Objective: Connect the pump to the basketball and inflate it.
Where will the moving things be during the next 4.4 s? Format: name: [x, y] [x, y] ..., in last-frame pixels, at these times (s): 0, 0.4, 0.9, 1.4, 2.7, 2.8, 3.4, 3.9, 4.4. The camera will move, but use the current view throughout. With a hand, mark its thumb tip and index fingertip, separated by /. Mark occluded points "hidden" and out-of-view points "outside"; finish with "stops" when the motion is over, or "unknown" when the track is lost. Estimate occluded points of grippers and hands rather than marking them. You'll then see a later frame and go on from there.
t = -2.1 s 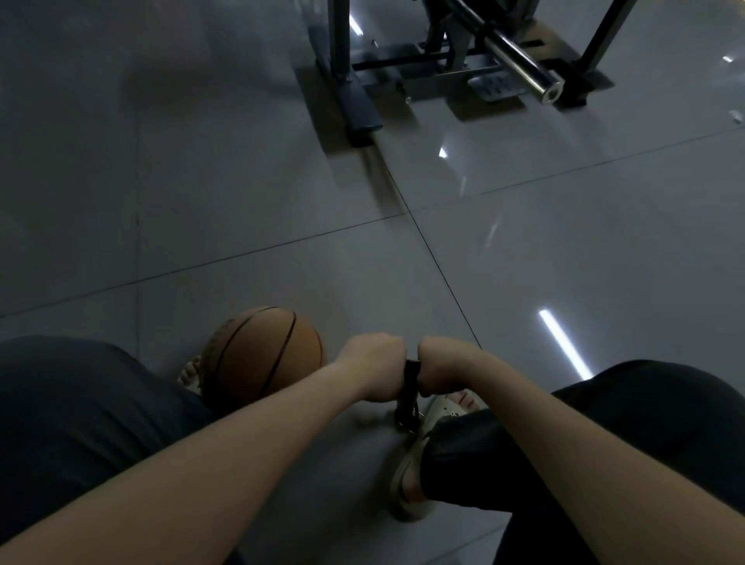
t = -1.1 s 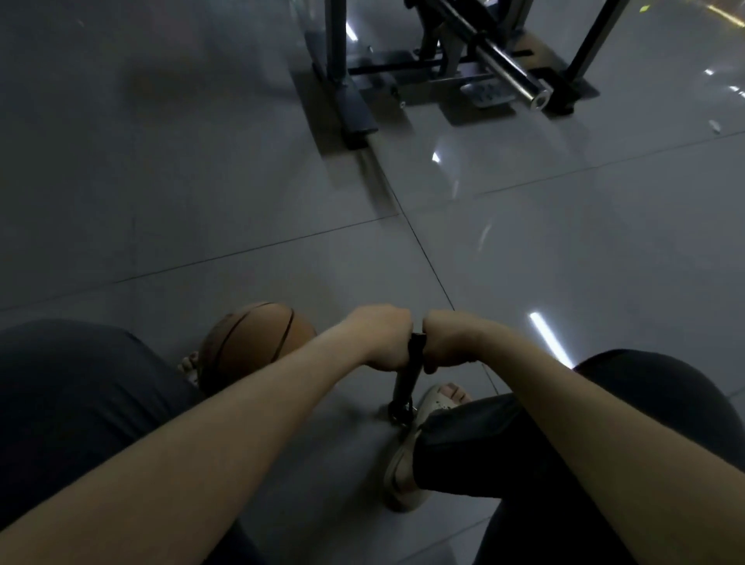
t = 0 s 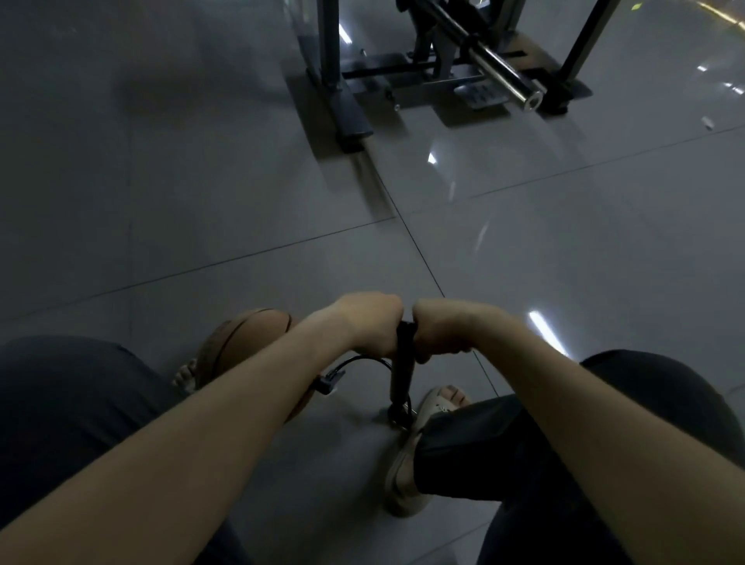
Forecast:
black hand pump: [403, 361] [402, 394] [416, 369] [402, 390] [406, 400] [405, 400] [397, 392] [396, 384] [409, 370]
orange basketball: [247, 346] [247, 346] [247, 346] [247, 346] [247, 346] [247, 346] [252, 368] [259, 353] [266, 372]
left hand: [404, 351]/[383, 340] [394, 382]/[385, 380] [415, 351]/[400, 349] [395, 372]/[386, 372] [391, 392]/[387, 392] [393, 398]/[388, 396] [272, 364]/[210, 334] [284, 350]/[225, 322] [292, 368]/[238, 326]
right hand: [419, 357]/[425, 354] [410, 388]/[418, 385] [438, 367]/[447, 367] [413, 382]/[420, 380] [416, 396]/[424, 392] [413, 399]/[423, 394] [404, 417]/[408, 383] [399, 410]/[408, 381] [395, 356]/[418, 352]

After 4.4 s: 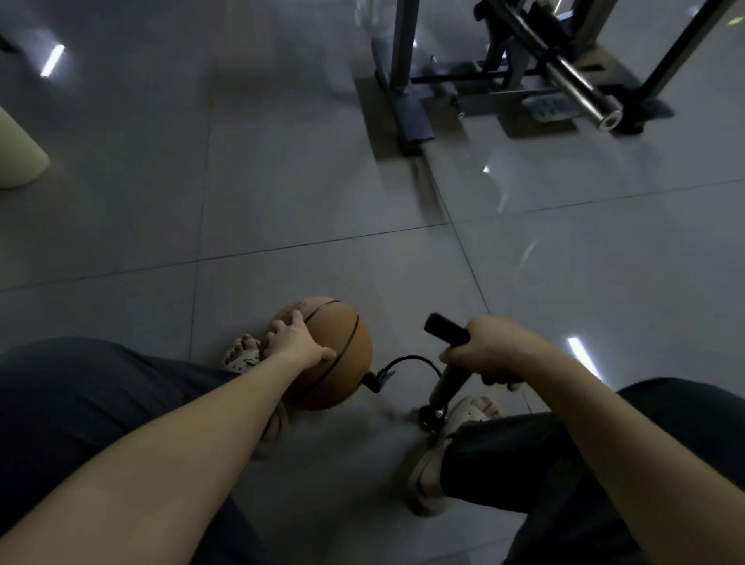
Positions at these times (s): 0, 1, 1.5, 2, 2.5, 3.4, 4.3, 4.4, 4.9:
black hand pump: [454, 370] [439, 390] [452, 359] [434, 382] [438, 390] [417, 399] [448, 387] [448, 391] [447, 380]
orange basketball: [320, 353] [330, 347] [333, 350] [314, 339] stops
left hand: [337, 354]/[292, 309] [344, 348]/[306, 304] [340, 347]/[316, 311] [391, 347]/[407, 299] [414, 369]/[410, 366] [405, 401]/[401, 398] [437, 379]/[429, 373] [435, 389]/[427, 385] [442, 367]/[431, 361]
right hand: [442, 356]/[464, 355] [438, 388]/[447, 387] [449, 343]/[459, 341] [433, 369]/[441, 369] [438, 414]/[445, 399] [423, 400]/[431, 394] [460, 383]/[468, 377] [459, 393]/[466, 387] [464, 380]/[474, 373]

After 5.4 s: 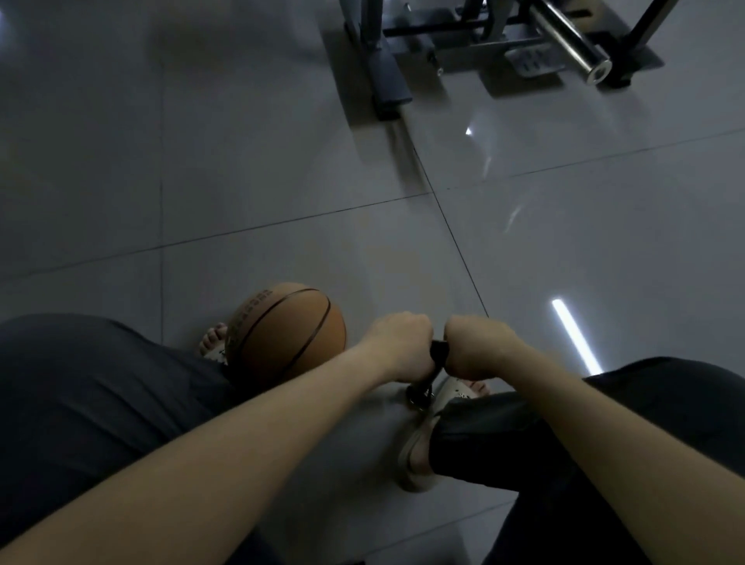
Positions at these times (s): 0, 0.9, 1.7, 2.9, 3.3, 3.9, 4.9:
black hand pump: [433, 367] [438, 345] [438, 395] [438, 390] [433, 354] [424, 392] [433, 386]
left hand: [429, 352]/[417, 352] [435, 330]/[426, 323] [425, 393]/[419, 383] [428, 390]/[420, 383] [436, 337]/[418, 334] [424, 395]/[410, 386] [426, 378]/[418, 374]
right hand: [449, 356]/[457, 352] [466, 335]/[471, 328] [442, 403]/[454, 392] [446, 406]/[459, 397] [453, 339]/[461, 338] [437, 390]/[448, 386] [443, 382]/[449, 374]

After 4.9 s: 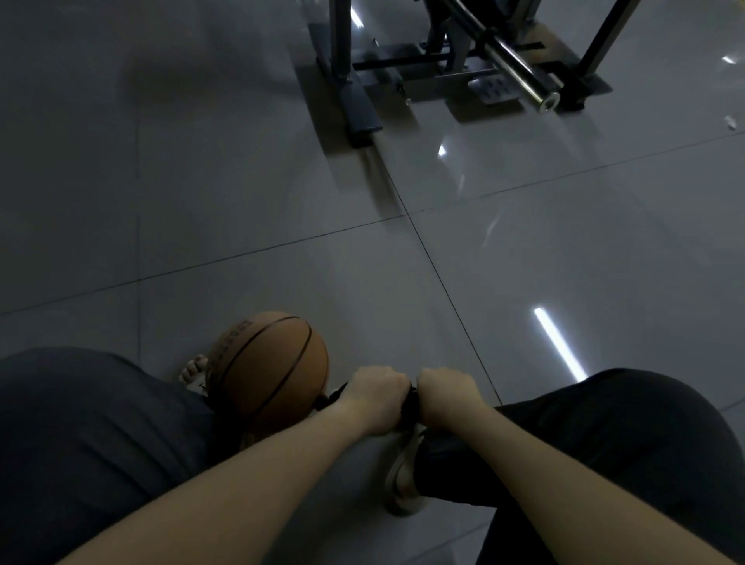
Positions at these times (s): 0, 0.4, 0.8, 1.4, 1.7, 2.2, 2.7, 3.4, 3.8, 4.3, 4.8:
black hand pump: [411, 407] [412, 403] [404, 369] [409, 415] [414, 385] [410, 384] [411, 413] [408, 399] [416, 420] [406, 372] [409, 408]
left hand: [404, 399]/[396, 396] [404, 399]/[397, 393] [402, 355]/[390, 351] [396, 412]/[391, 409] [412, 368]/[402, 370] [406, 369]/[397, 369] [398, 409]/[396, 407] [401, 392]/[395, 390] [407, 419]/[400, 411] [414, 359]/[394, 351] [401, 403]/[391, 402]
right hand: [420, 402]/[426, 394] [429, 412]/[436, 407] [415, 353]/[426, 350] [418, 417]/[426, 407] [436, 379]/[447, 375] [423, 372]/[432, 371] [421, 421]/[429, 412] [418, 395]/[429, 389] [421, 426]/[429, 415] [427, 355]/[431, 353] [419, 407]/[428, 400]

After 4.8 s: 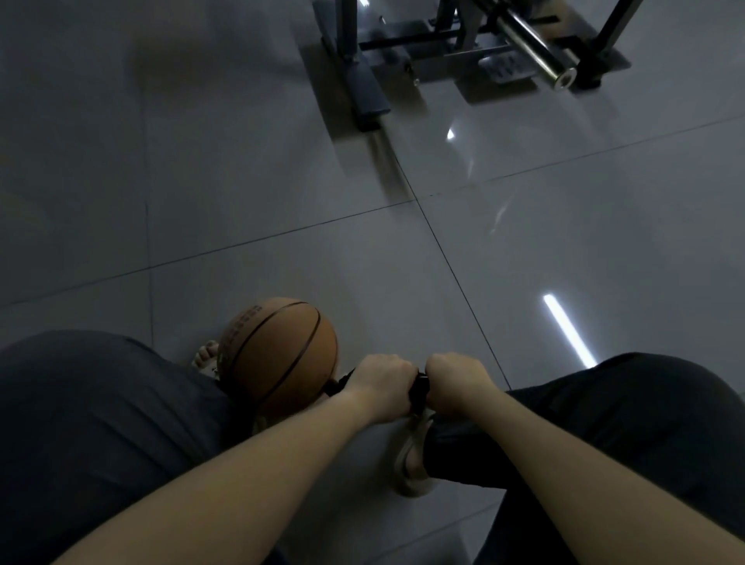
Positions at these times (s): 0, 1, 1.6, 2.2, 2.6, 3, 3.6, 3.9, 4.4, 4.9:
black hand pump: [419, 391] [414, 374] [425, 389] [408, 366] [419, 398] [428, 362] [434, 388] [430, 386] [425, 370] [423, 384]
left hand: [411, 387]/[401, 386] [408, 359]/[401, 359] [415, 383]/[409, 380] [394, 344]/[386, 342] [409, 397]/[400, 388] [418, 337]/[404, 335] [421, 387]/[412, 381] [420, 387]/[411, 381] [415, 349]/[406, 350] [412, 379]/[404, 374]
right hand: [429, 391]/[439, 384] [430, 362]/[440, 362] [446, 399]/[451, 396] [416, 352]/[427, 347] [427, 401]/[437, 392] [458, 350]/[466, 345] [443, 394]/[452, 383] [442, 392]/[449, 386] [450, 361]/[455, 358] [433, 387]/[442, 378]

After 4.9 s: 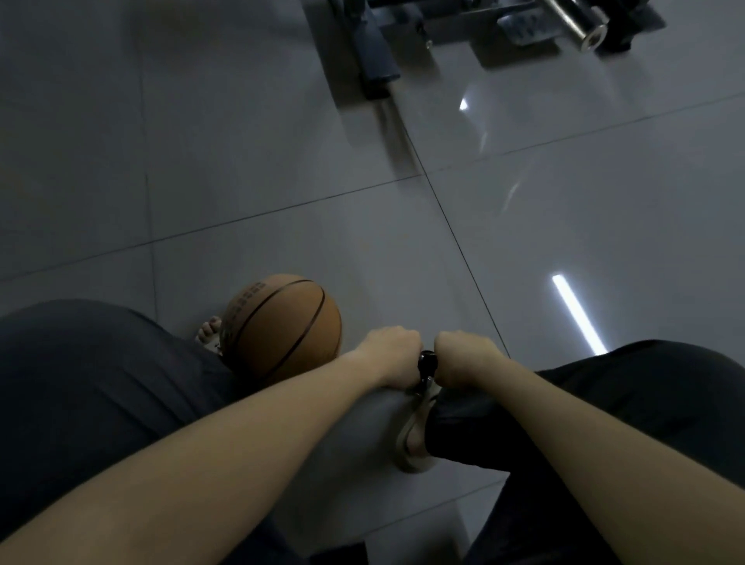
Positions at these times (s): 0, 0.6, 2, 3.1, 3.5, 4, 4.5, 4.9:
black hand pump: [426, 368] [429, 347] [437, 337] [423, 365] [426, 354] [425, 363] [428, 373] [431, 362]
left hand: [415, 363]/[407, 357] [424, 324]/[411, 324] [424, 311]/[415, 310] [410, 353]/[401, 352] [416, 336]/[407, 339] [415, 356]/[408, 351] [412, 364]/[403, 363] [423, 345]/[412, 346]
right hand: [437, 371]/[446, 362] [461, 341]/[467, 335] [472, 326]/[478, 322] [442, 364]/[448, 358] [449, 340]/[454, 340] [441, 359]/[444, 354] [444, 376]/[452, 373] [452, 350]/[462, 349]

